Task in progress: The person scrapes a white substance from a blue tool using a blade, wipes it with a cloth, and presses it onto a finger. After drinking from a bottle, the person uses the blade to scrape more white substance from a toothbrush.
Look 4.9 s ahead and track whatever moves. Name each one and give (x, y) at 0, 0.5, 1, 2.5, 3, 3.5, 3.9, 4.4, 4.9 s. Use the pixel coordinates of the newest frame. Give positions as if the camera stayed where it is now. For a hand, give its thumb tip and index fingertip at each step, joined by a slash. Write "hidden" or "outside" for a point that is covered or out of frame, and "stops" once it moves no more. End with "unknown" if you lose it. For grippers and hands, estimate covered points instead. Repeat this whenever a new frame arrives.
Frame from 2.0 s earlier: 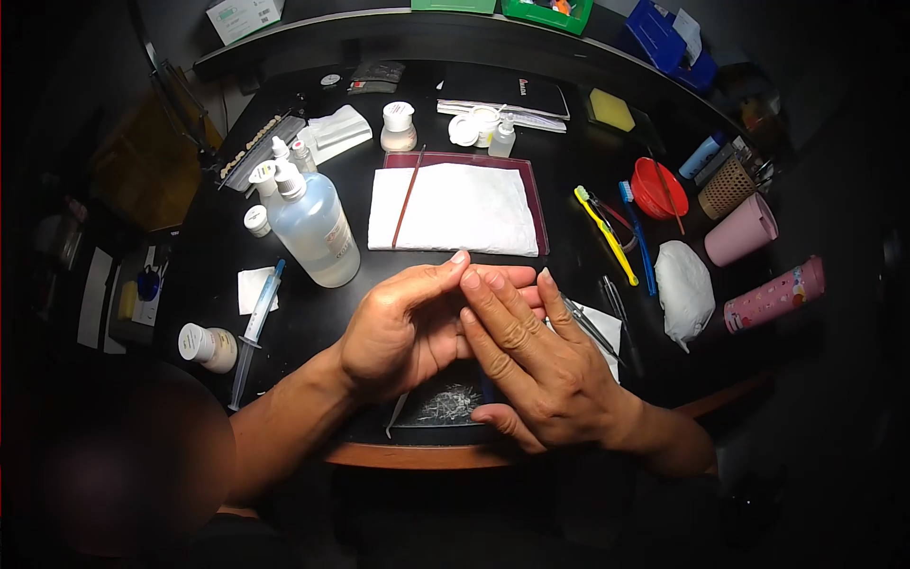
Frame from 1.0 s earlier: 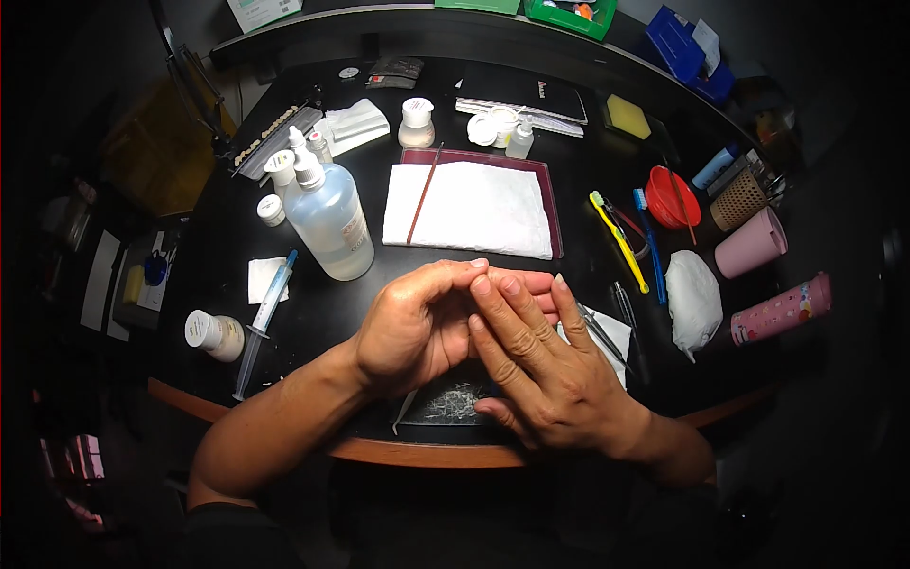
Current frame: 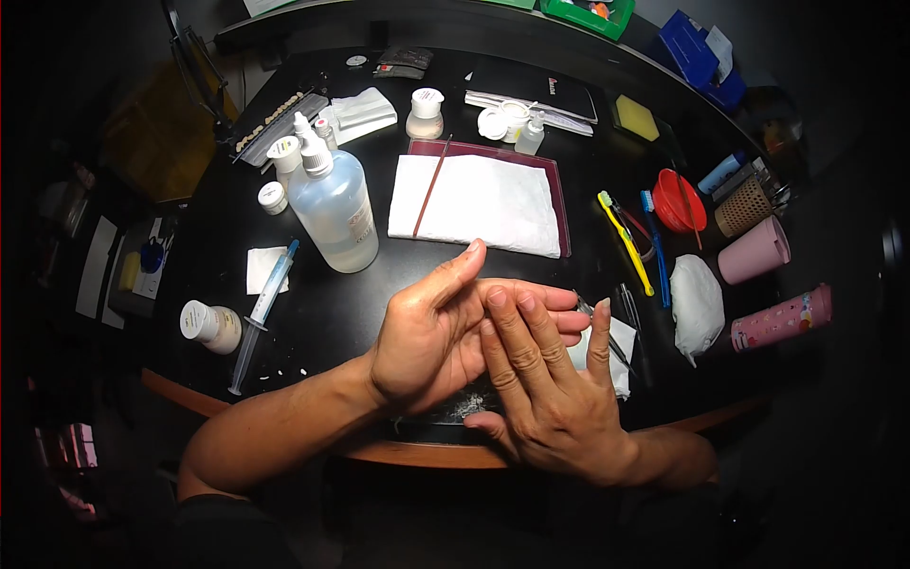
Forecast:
left hand: (471, 238)/(568, 299) (473, 239)/(570, 297) (512, 355)/(554, 264) (512, 356)/(550, 273) stops
right hand: (462, 420)/(486, 327) (462, 422)/(489, 325) (529, 365)/(552, 280) (520, 376)/(545, 286) unknown

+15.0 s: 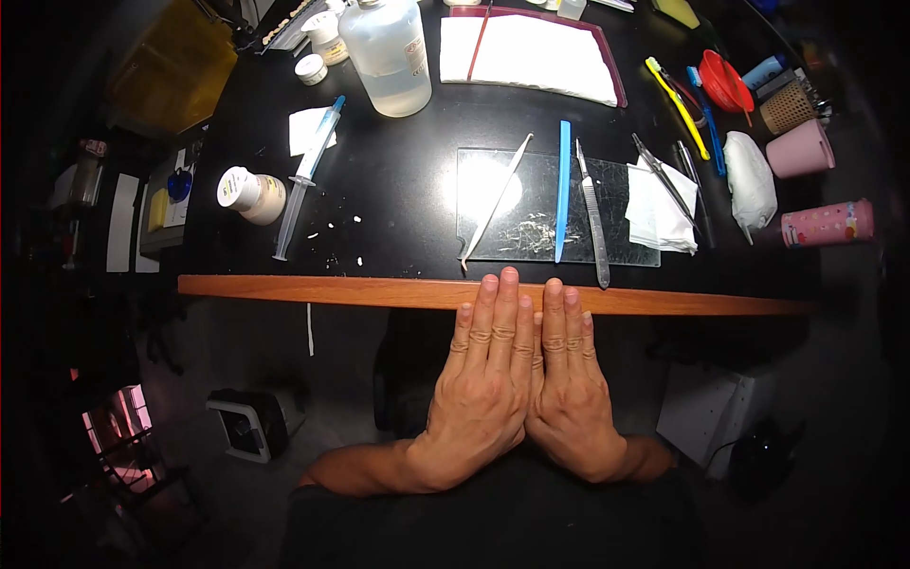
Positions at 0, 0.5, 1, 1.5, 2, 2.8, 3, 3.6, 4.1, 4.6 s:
pink bottle lid: (863, 218) (863, 218) (863, 218) (863, 218) (863, 218) (867, 220) (857, 214) hidden hidden outside
left hand: (522, 372)/(518, 297) (522, 360)/(522, 294) (523, 361)/(526, 298) (436, 389)/(428, 361) (346, 238)/(349, 285) (431, 242)/(412, 234) (446, 308)/(431, 304) unknown
right hand: (532, 376)/(535, 303) (529, 369)/(536, 304) (532, 375)/(543, 310) (702, 358)/(684, 372) (732, 285)/(712, 305) (818, 221)/(832, 249) (812, 196)/(831, 215) (745, 331)/(753, 275) outside/(487, 559) (450, 519)/(425, 491)

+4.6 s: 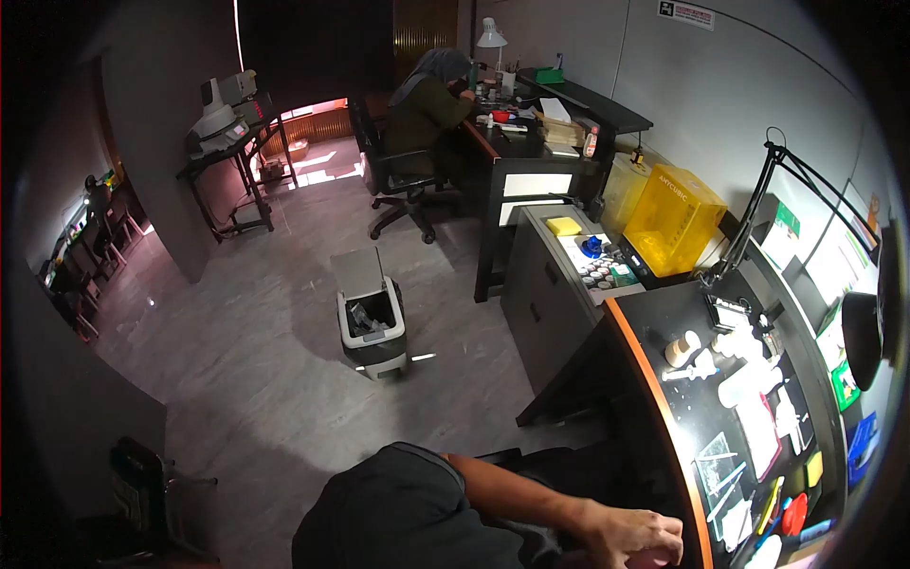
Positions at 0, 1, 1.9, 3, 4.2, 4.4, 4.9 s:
pink patterned drink bottle: hidden (629, 566) outside hidden (632, 568) (627, 568) outside
pink bottle lid: (657, 556) (691, 553) (647, 528) (639, 530) (693, 543) (686, 556) (668, 567)
left hand: outside/(668, 568) outside/(679, 553) (637, 484)/(651, 516) (639, 495)/(644, 522) (658, 561)/(683, 513) outside/(683, 538) outside/(664, 568)
right hand: (600, 529)/(607, 506) (569, 567)/(603, 540) outside unknown

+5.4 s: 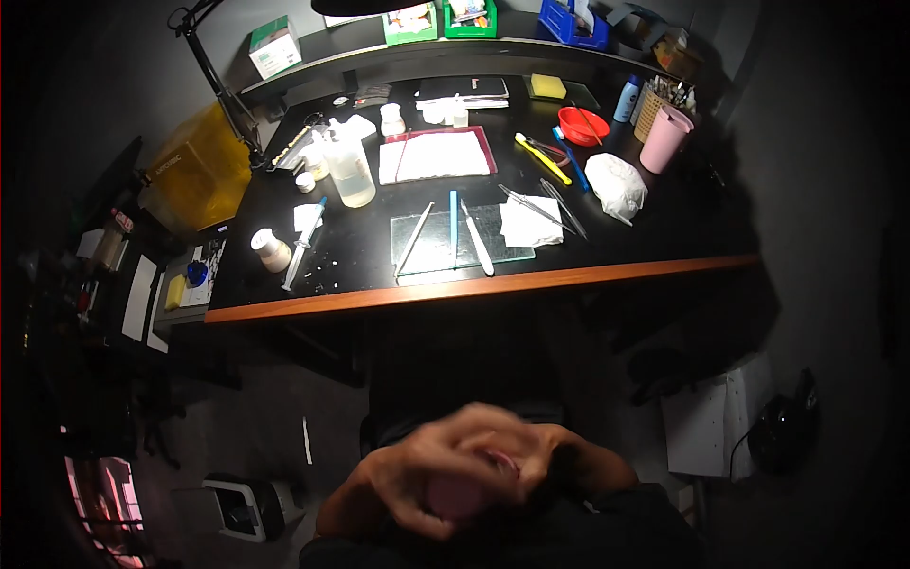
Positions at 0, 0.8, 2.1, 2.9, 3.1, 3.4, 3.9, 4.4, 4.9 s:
pink patterned drink bottle: (498, 461) (517, 463) (709, 176) (691, 148) stops
pink bottle lid: (458, 491) (490, 485) (727, 142) (716, 121) stops
left hand: (472, 524)/(499, 483) (511, 526)/(531, 498) (543, 316)/(563, 305) (432, 142)/(419, 152) (446, 168)/(426, 172) (441, 177)/(427, 174) (409, 121)/(389, 114) (361, 162)/(334, 107) (368, 103)/(344, 64)
right hand: (496, 501)/(459, 474) (538, 497)/(487, 474) (696, 153)/(719, 165) (560, 98)/(560, 98) (558, 125)/(560, 126) (547, 139)/(548, 141) (540, 144)/(541, 145) (536, 143)/(537, 144) (550, 138)/(549, 139)

